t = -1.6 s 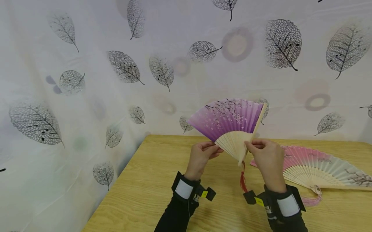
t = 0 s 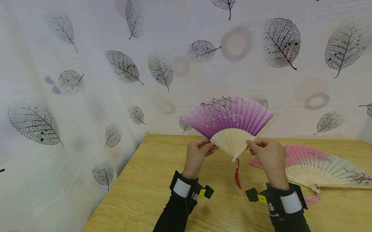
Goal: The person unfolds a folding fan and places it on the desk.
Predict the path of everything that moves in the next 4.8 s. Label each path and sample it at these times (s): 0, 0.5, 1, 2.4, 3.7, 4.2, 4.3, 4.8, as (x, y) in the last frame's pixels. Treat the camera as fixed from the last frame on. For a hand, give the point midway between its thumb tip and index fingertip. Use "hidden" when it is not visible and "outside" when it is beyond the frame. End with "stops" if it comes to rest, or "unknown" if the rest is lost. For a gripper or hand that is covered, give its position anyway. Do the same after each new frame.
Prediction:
purple folding fan: (231, 123) (231, 120) (231, 119) (230, 115) (228, 112) (225, 112) (223, 113) (204, 124)
left hand: (214, 142) (212, 141) (210, 140) (206, 138) (202, 136) (200, 136) (199, 135) (183, 144)
right hand: (250, 143) (250, 142) (249, 141) (249, 141) (246, 138) (246, 140) (244, 140) (223, 148)

